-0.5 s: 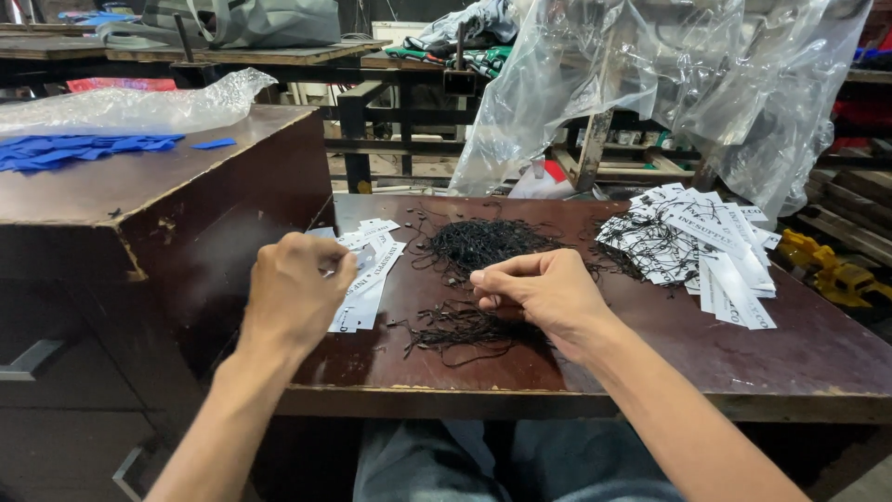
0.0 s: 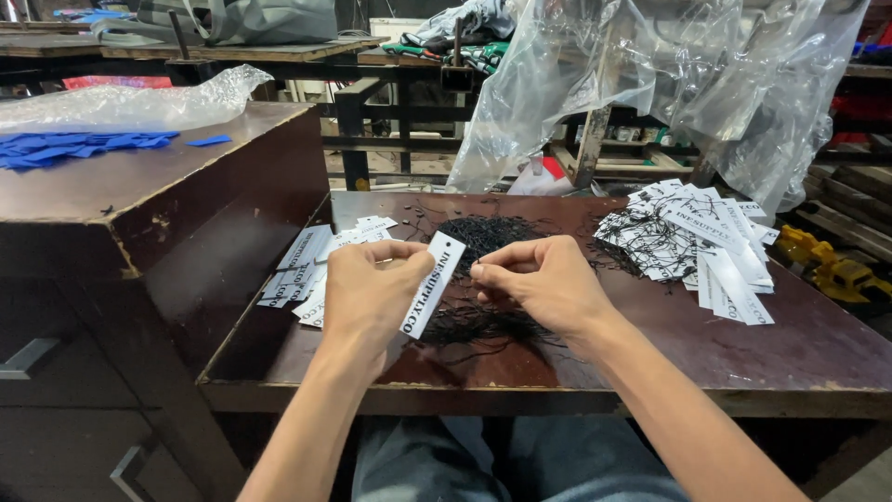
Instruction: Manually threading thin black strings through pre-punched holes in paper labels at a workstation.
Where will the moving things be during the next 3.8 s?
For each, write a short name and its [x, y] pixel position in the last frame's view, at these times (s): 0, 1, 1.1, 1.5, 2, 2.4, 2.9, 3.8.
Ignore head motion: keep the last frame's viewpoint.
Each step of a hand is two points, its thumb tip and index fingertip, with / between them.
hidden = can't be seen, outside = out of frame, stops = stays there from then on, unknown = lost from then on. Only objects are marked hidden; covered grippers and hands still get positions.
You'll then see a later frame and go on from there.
white printed paper label: [433, 284] [451, 298] [451, 298] [452, 301] [473, 309] [482, 313] [457, 295] [474, 253]
thin black string: [472, 273] hidden hidden hidden hidden [465, 265] [443, 254] [407, 239]
left hand: [434, 267]/[445, 260] [457, 281]/[460, 266] [457, 279]/[462, 265] [459, 277]/[460, 264] [466, 273]/[465, 260] [461, 277]/[460, 263] [446, 262]/[440, 242] [384, 239]/[376, 224]
right hand: [471, 276]/[470, 266] [456, 279]/[458, 271] [456, 277]/[458, 270] [461, 272]/[463, 264] [462, 269]/[461, 264] [457, 274]/[452, 273] [462, 269]/[460, 257] [471, 293]/[487, 252]

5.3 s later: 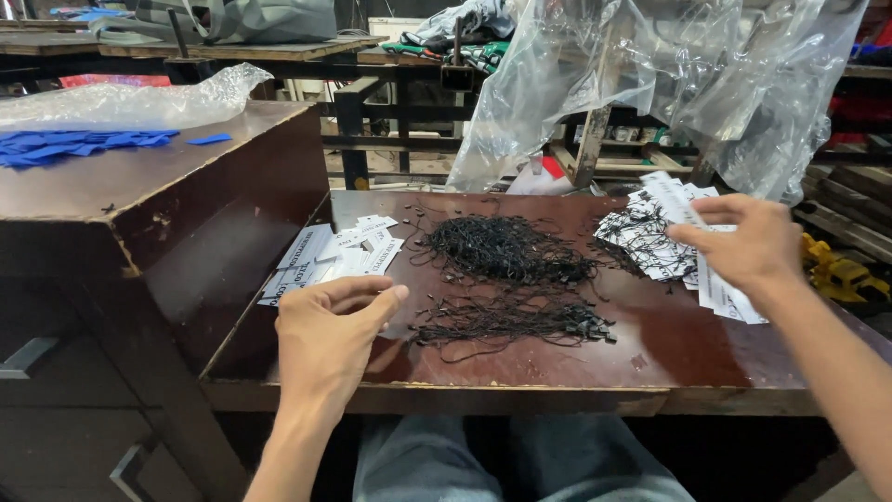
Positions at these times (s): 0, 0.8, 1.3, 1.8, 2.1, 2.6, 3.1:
white printed paper label: [677, 206] [736, 230] stops
thin black string: hidden hidden hidden hidden [498, 240] [491, 205] [488, 201]
left hand: [405, 287]/[399, 288] [397, 300]/[399, 303] [397, 301]/[402, 306] [400, 300]/[407, 306] [400, 298]/[403, 304] [424, 273]/[421, 277] [477, 216]/[480, 209]
right hand: [666, 230]/[691, 209] [705, 237]/[728, 242] [512, 242]/[516, 248] [494, 251]/[492, 255] [499, 231]/[501, 235] [508, 193]/[502, 190] [498, 178]/[498, 182]

